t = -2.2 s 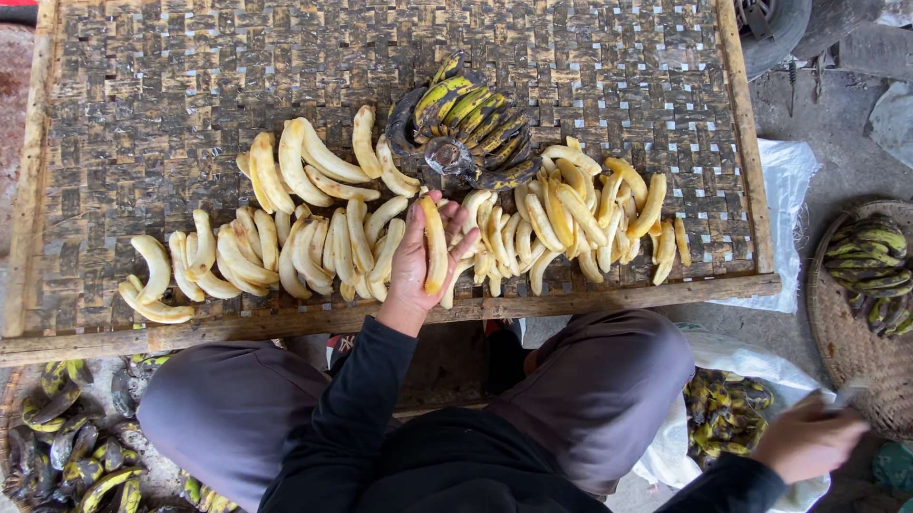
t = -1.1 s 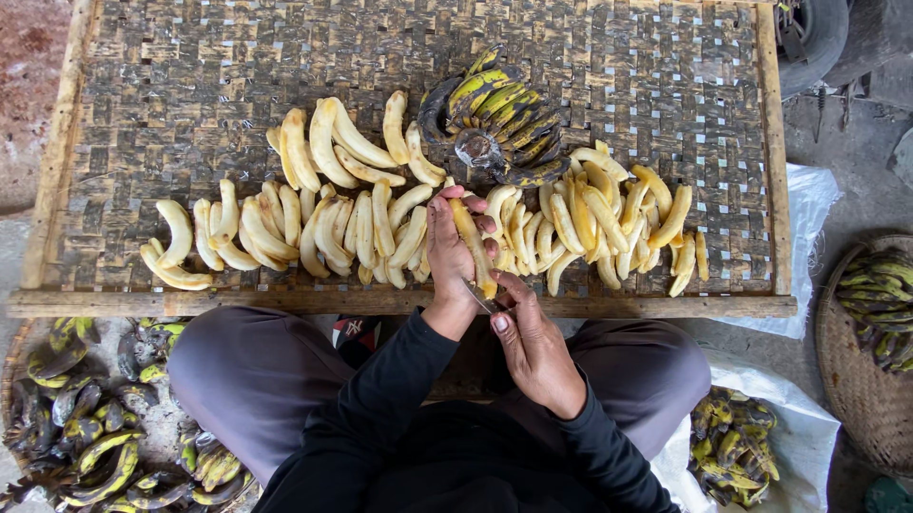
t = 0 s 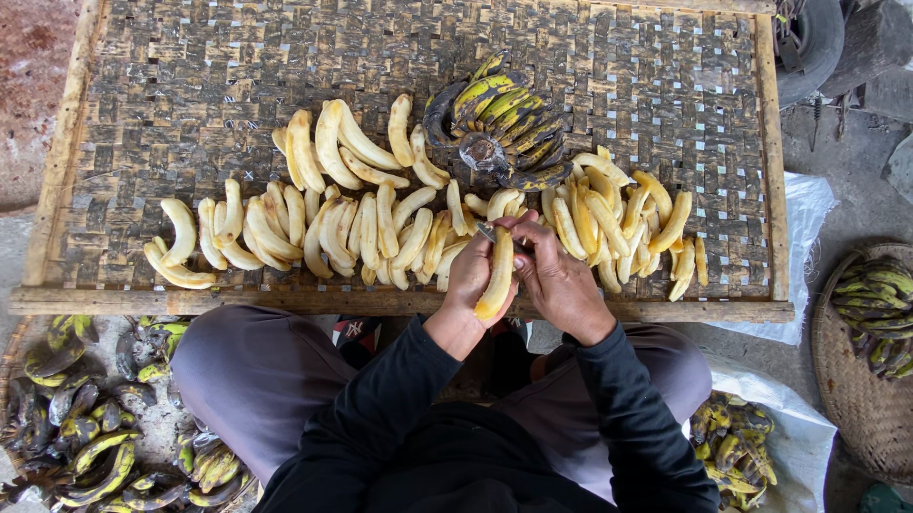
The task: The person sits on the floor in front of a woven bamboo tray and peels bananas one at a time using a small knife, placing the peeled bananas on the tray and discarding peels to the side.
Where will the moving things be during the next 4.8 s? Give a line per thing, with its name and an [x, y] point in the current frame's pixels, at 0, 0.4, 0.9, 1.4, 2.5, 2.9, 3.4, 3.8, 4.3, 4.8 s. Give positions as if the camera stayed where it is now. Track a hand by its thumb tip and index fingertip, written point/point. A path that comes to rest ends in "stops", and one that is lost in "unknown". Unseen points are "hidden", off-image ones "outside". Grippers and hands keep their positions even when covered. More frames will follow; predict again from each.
small knife: [488, 232] [556, 199] [685, 199] [656, 195] [538, 217] [586, 238] [509, 227] [512, 232] [558, 234] [843, 315]
banana: [499, 274] [528, 244] [657, 195] stops
banana: hidden hidden hidden [446, 120] [516, 233] [422, 193] [490, 238] [495, 229] [499, 253] [494, 256]
banana peel: hidden hidden hidden hidden hidden [558, 206] [541, 219] [528, 229] [513, 241] [727, 287]
left hand: [490, 222]/[511, 221] [524, 207]/[544, 204] [559, 113]/[537, 80] [451, 118]/[432, 99] [507, 243]/[513, 214] [423, 200]/[416, 164] [476, 233]/[505, 211] [486, 239]/[504, 221] [476, 233]/[484, 215] [486, 231]/[495, 204]
right hand: [515, 259]/[522, 229] [581, 232]/[567, 195] [680, 226]/[700, 190] [655, 223]/[673, 186] [546, 235]/[535, 227] [599, 216]/[588, 224] [514, 239]/[525, 234] [513, 242]/[524, 231] [525, 238]/[523, 232] [772, 305]/[768, 296]

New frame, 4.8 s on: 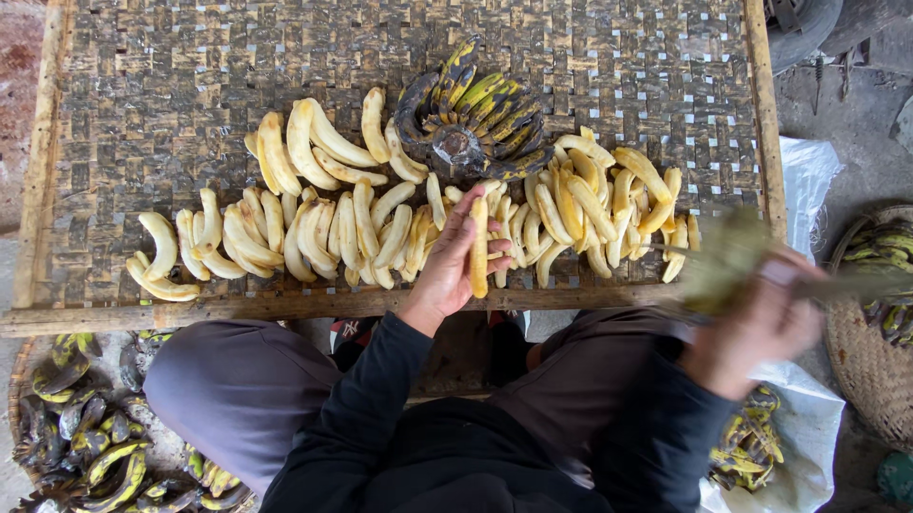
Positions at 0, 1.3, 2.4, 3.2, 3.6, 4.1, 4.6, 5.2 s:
small knife: [842, 286] [463, 292] [463, 243] [543, 233] [691, 171] [625, 174] [552, 178] [482, 203]
banana: [479, 247] [437, 238] [480, 260] [519, 235] [669, 170] [633, 206] [636, 192] [636, 192]
banana: hidden hidden hidden hidden hidden [454, 72] [443, 144] [480, 206]
left hand: [468, 222]/[477, 193] [395, 204]/[411, 191] [459, 210]/[479, 213] [483, 190]/[501, 181] [522, 71]/[506, 53] [459, 93]/[449, 58] [455, 161]/[431, 123] [487, 222]/[479, 190]
right hand: [767, 280]/[763, 271] [476, 308]/[472, 269] [490, 264]/[492, 232] [549, 212]/[553, 189] [648, 174]/[653, 162] [639, 189]/[665, 172] [558, 191]/[558, 153] [496, 221]/[500, 189]

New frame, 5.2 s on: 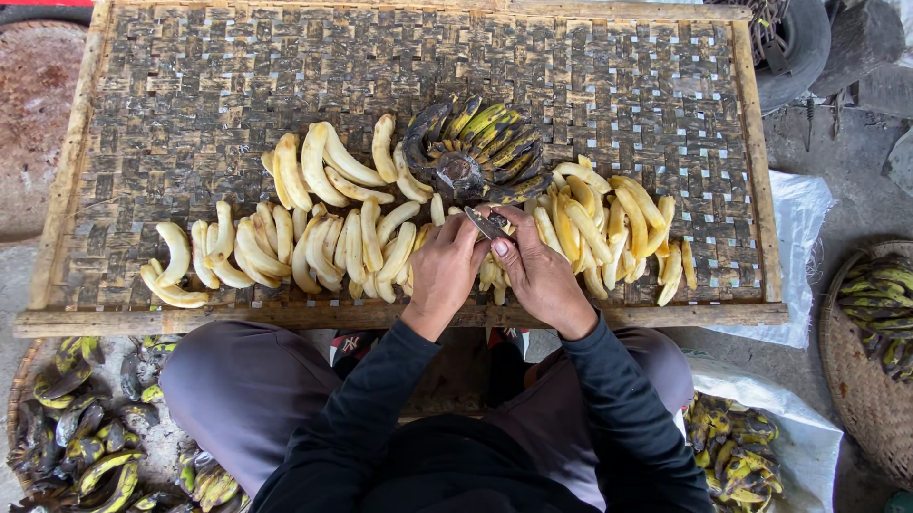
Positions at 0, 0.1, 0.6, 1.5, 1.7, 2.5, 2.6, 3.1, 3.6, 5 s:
small knife: [485, 225] [488, 219] [551, 242] [521, 231] [534, 221] [837, 419] [873, 442] [852, 375] [462, 292] [513, 245]
banana: [482, 228] [485, 229] [433, 222] [470, 257] [477, 263] [453, 250] [446, 246] [443, 231] [449, 240] [494, 270]
banana peel: hidden hidden [514, 210] [500, 250] [497, 259] [868, 437] hidden hidden hidden hidden
left hand: [489, 244]/[482, 213] [490, 242]/[484, 216] [441, 228]/[408, 209] [454, 238]/[474, 230] [460, 236]/[488, 230] [438, 218]/[463, 206] [429, 216]/[446, 197] [417, 202]/[421, 182] [419, 210]/[432, 196] [476, 230]/[492, 221]
right hand: [498, 243]/[502, 212] [499, 237]/[499, 217] [576, 202]/[550, 214] [487, 243]/[488, 232] [499, 239]/[496, 229] [898, 436]/[907, 436] [843, 446]/[867, 468] [841, 393]/[833, 371] [479, 307]/[481, 269] [522, 256]/[524, 227]

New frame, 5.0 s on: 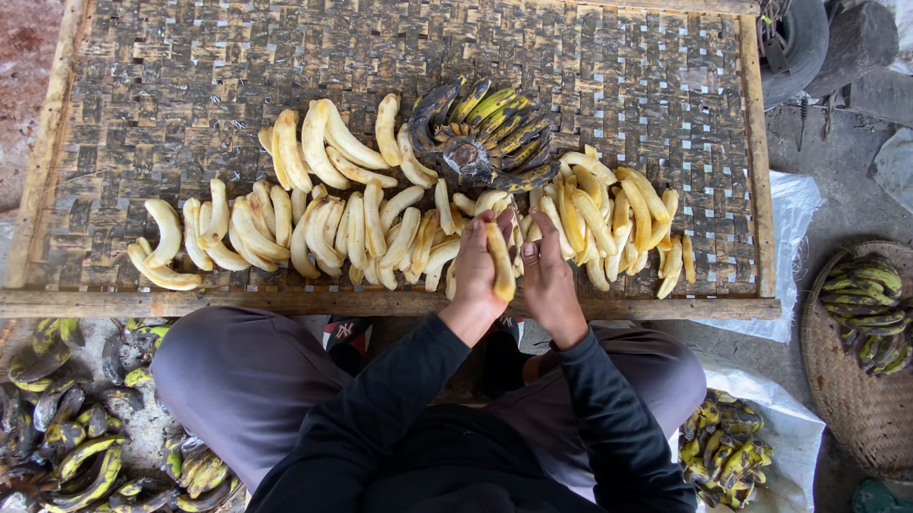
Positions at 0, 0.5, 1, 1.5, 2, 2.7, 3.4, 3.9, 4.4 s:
small knife: [518, 235] [649, 190] [658, 181] [582, 155] [511, 130] [615, 126] [483, 213] [480, 198] [562, 213]
banana: [499, 259] [627, 192] stops
banana: hidden hidden hidden hidden hidden [555, 156] [486, 214] [486, 215] [397, 186]
left hand: [479, 219]/[495, 210] [502, 230]/[503, 214] [444, 178]/[485, 154] [451, 158]/[488, 144] [477, 150]/[488, 133] [493, 169]/[500, 127] [488, 229]/[483, 194] [482, 228]/[482, 198] [367, 191]/[368, 162]
right hand: [527, 247]/[529, 217] [612, 200]/[635, 186] [628, 189]/[664, 164] [573, 196]/[604, 166] [499, 168]/[523, 150] [568, 143]/[577, 128] [499, 228]/[500, 187] [497, 216]/[495, 201] [578, 183]/[558, 193]

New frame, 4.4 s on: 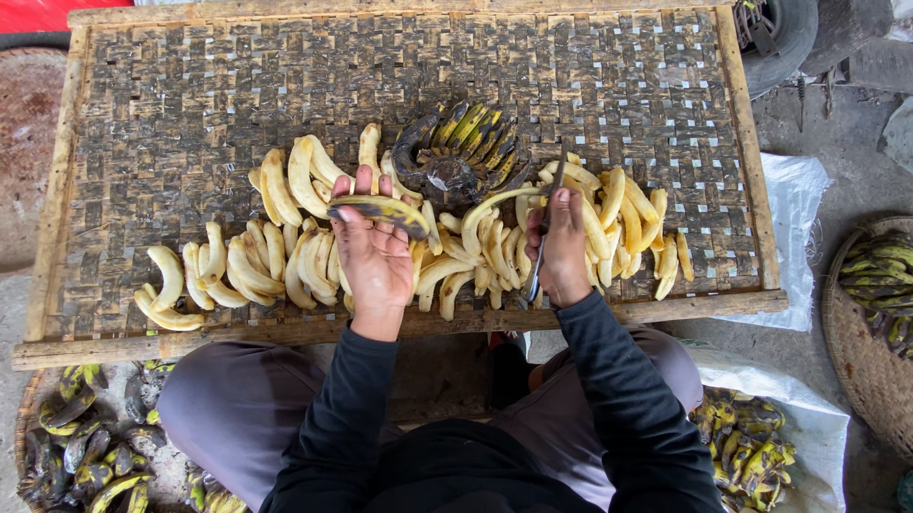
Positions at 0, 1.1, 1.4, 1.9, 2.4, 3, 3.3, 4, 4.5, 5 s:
small knife: [549, 221] [512, 226] [483, 255] [579, 235] outside [635, 375] [469, 316] [460, 296] [475, 269] [539, 223]
banana: [379, 211] [469, 266] [455, 251] [472, 269] [435, 267] [461, 265] [454, 265] [467, 278] [492, 298] [504, 278]
banana peel: [499, 201] [483, 251] [472, 258] [530, 227] [890, 468] hidden hidden hidden hidden hidden
left hand: [349, 219]/[350, 190] [436, 236]/[467, 226] [442, 241]/[445, 228] [435, 240]/[443, 221] [413, 233]/[429, 228] [424, 231]/[445, 220] [415, 233]/[437, 221] [437, 239]/[458, 236] [489, 256]/[499, 259] [482, 250]/[505, 250]
right hand: [561, 190]/[543, 201] [491, 244]/[487, 242] [457, 271]/[469, 249] [538, 241]/[545, 244] [864, 457]/[883, 474] [719, 373]/[693, 333] [482, 335]/[478, 295] [481, 318]/[483, 284] [500, 293]/[504, 264] [548, 261]/[538, 224]

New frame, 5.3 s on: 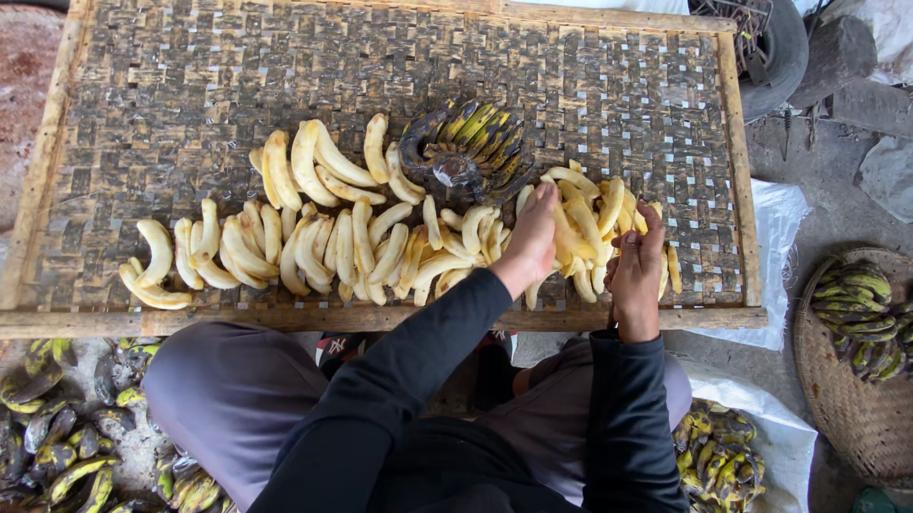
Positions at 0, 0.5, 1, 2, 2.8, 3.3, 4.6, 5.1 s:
small knife: [565, 224] [609, 216] [610, 219] [590, 228] [501, 249] [487, 257] hidden hidden
bunch of unpeeled bananas: [465, 151] [468, 153] [498, 100] [479, 127] stops
banana: hidden hidden hidden [466, 104] [490, 246] [482, 261] [478, 258] [475, 252]
left hand: [550, 183]/[550, 182] [442, 195]/[466, 156] [482, 90]/[445, 59] [450, 124]/[444, 108] [486, 253]/[488, 238] [486, 286]/[482, 256] [458, 254]/[480, 234] [438, 246]/[461, 239]
right hand: [627, 236]/[637, 205] [607, 242]/[627, 211] [605, 246]/[625, 216] [587, 251]/[608, 221] [510, 266]/[516, 225] [497, 276]/[505, 252] [497, 266]/[507, 268] [484, 277]/[493, 264]

